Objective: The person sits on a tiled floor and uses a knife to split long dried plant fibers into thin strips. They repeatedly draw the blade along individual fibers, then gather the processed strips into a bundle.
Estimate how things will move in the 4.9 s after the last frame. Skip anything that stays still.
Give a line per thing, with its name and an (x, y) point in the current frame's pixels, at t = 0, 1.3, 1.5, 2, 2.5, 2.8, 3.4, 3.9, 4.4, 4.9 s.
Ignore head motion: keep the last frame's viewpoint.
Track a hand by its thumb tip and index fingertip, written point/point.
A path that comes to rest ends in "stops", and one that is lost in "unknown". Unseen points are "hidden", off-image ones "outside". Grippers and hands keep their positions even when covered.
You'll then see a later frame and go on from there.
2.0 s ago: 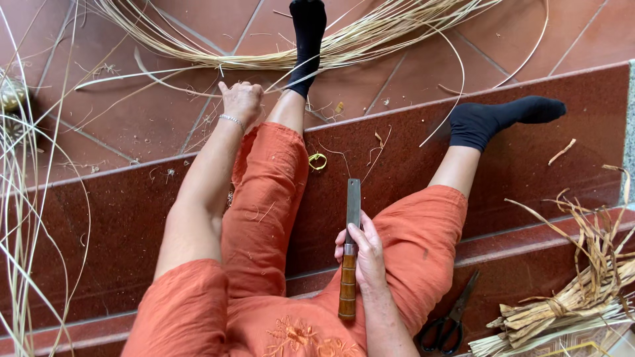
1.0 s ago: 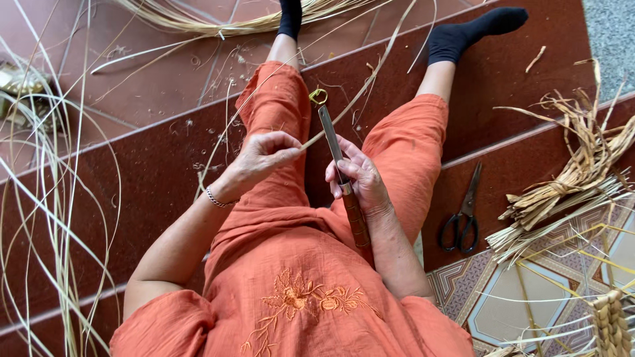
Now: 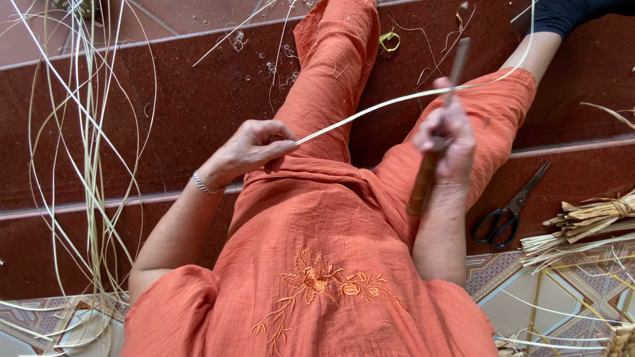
knife with wooden handle: (440, 134) (356, 174) (366, 167) (364, 166) (376, 158) (387, 146) (388, 151) (390, 147) (388, 151) (416, 141)
long thin pale fiber strip: (382, 105) (375, 118) (378, 117) (381, 112) (388, 108) (358, 128) (359, 129) (361, 126) (361, 127) (375, 116)
left hand: (292, 146)/(293, 151) (324, 155)/(328, 157) (314, 163)/(315, 170) (309, 167)/(312, 163) (302, 163)/(302, 170) (281, 171)/(282, 179) (308, 158)/(308, 163) (300, 157)/(302, 154) (306, 153)/(308, 154) (271, 149)/(274, 146)
right hand: (453, 111)/(441, 83) (353, 152)/(350, 139) (364, 146)/(364, 131) (361, 142)/(361, 129) (373, 134)/(375, 119) (388, 124)/(392, 110) (386, 126)/(388, 114) (391, 124)/(394, 107) (388, 129)/(388, 112) (421, 118)/(426, 101)

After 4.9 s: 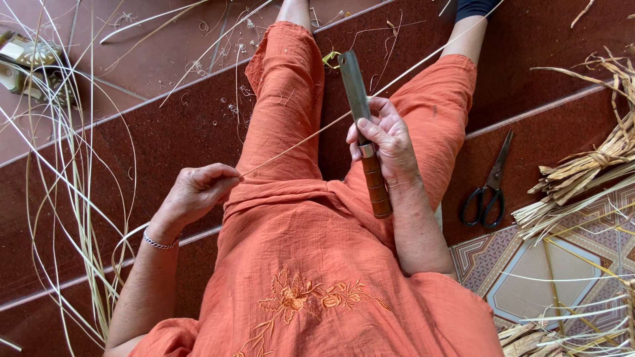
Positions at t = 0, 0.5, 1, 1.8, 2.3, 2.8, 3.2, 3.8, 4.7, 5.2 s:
knife with wooden handle: (365, 142) (391, 128) (404, 128) (353, 153) (340, 165) (366, 148) (344, 155) (344, 164) (386, 146) (394, 143)
long thin pale fiber strip: (322, 129) (331, 135) (344, 145) (324, 149) (312, 147) (315, 142) (311, 136) (308, 148) (303, 141) (302, 131)
left hand: (236, 183)/(240, 179) (253, 169)/(260, 163) (298, 163)/(306, 175) (287, 153)/(287, 142) (292, 164)/(292, 160) (262, 178)/(262, 173) (293, 157)/(292, 148) (292, 160)/(292, 155) (232, 170)/(234, 166) (228, 159)/(234, 144)
right hand: (362, 120)/(364, 104) (392, 107)/(396, 89) (408, 108)/(412, 89) (348, 131)/(352, 114) (333, 144)/(332, 129) (363, 127)/(365, 108) (340, 134)/(344, 115) (338, 142)/(338, 129) (385, 125)/(389, 109) (394, 121)/(399, 108)

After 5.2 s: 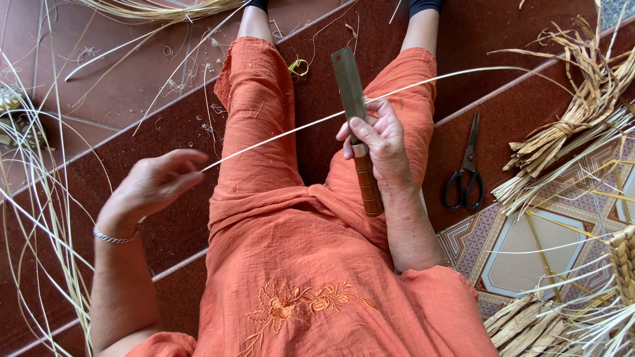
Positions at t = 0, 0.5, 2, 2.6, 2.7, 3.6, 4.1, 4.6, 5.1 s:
knife with wooden handle: (358, 140) (341, 149) (438, 133) (502, 143) (512, 144) (385, 141) (380, 145) (328, 173) (332, 171)
long thin pale fiber strip: (268, 140) (302, 133) (301, 115) (297, 99) (285, 89) (329, 114) (310, 130) (302, 148) (304, 149)
left hand: (201, 178)/(205, 162) (289, 140)/(287, 138) (271, 123)/(273, 117) (239, 106)/(237, 98) (236, 101)/(233, 95) (300, 129)/(304, 124) (284, 149)/(290, 145) (296, 155)/(298, 153) (294, 159)/(297, 156)
right hand: (354, 119)/(358, 106) (337, 127)/(339, 116) (446, 113)/(454, 100) (515, 122)/(526, 110) (530, 121)/(535, 116) (387, 119)/(386, 94) (381, 122)/(372, 95) (322, 155)/(320, 137) (325, 152)/(325, 137)

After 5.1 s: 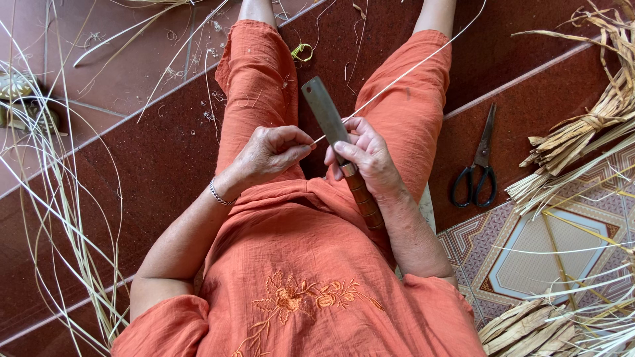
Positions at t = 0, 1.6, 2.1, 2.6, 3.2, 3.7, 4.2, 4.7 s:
knife with wooden handle: (345, 163) (366, 131) (345, 63) (372, 80) (373, 83) (370, 100) (359, 106) (360, 144)
long thin pale fiber strip: (317, 140) (290, 141) outside (40, 275) (88, 280) hidden hidden hidden
long thin pale fiber strip: (209, 18) (209, 18) (209, 18) (209, 18) (209, 18) (209, 18) outside outside
left hand: (308, 150)/(311, 146) (262, 163)/(267, 156) outside outside (93, 234)/(83, 233) (182, 51)/(148, 27) (210, 33)/(214, 31) (270, 95)/(281, 86)
right hand: (339, 143)/(339, 128) (364, 112)/(363, 88) (340, 46)/(331, 27) (357, 56)/(352, 49) (355, 58)/(351, 50) (366, 76)/(361, 64) (356, 77)/(350, 62) (365, 108)/(346, 82)

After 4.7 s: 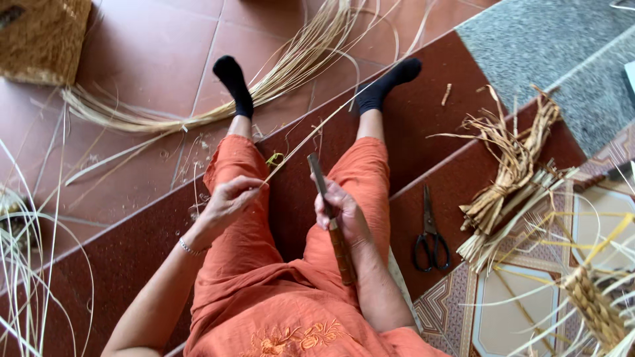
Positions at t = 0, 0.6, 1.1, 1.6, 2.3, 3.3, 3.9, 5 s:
knife with wooden handle: (331, 220) (327, 232) (337, 206) (339, 208) (357, 200) (359, 195) (306, 257) (312, 262)
long thin pale fiber strip: (322, 124) (357, 164) (336, 154) (323, 163) (327, 165) (338, 162) (313, 194) (313, 202)
left hand: (258, 190)/(266, 183) (299, 196)/(304, 193) (281, 218)/(287, 213) (276, 221)/(279, 231) (266, 215)/(284, 212) (236, 189)/(237, 181) (276, 241)/(279, 236) (267, 267)/(271, 260)
right hand: (331, 193)/(315, 176) (323, 211)/(312, 184) (334, 185)/(330, 165) (338, 190)/(334, 172) (361, 183)/(352, 165) (362, 177)/(360, 159) (297, 240)/(290, 226) (307, 244)/(302, 235)

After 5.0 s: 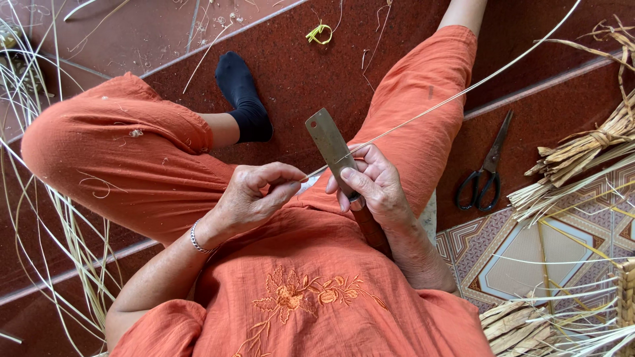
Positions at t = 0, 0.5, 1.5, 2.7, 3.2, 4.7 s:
knife with wooden handle: (350, 189) (343, 197) (352, 168) (357, 157) (341, 169) (357, 161)
long thin pale fiber strip: (387, 132) (379, 130) (369, 113) (325, 132) (311, 145) (310, 147)
left hand: (298, 186)/(303, 179) (285, 188)/(291, 182) (263, 198)/(269, 178) (249, 183)/(253, 163) (288, 166)/(292, 155) (256, 186)/(262, 172)
right hand: (350, 168)/(344, 153) (342, 173)/(337, 158) (348, 144)/(345, 131) (352, 130)/(351, 119) (333, 144)/(328, 132) (355, 133)/(351, 121)

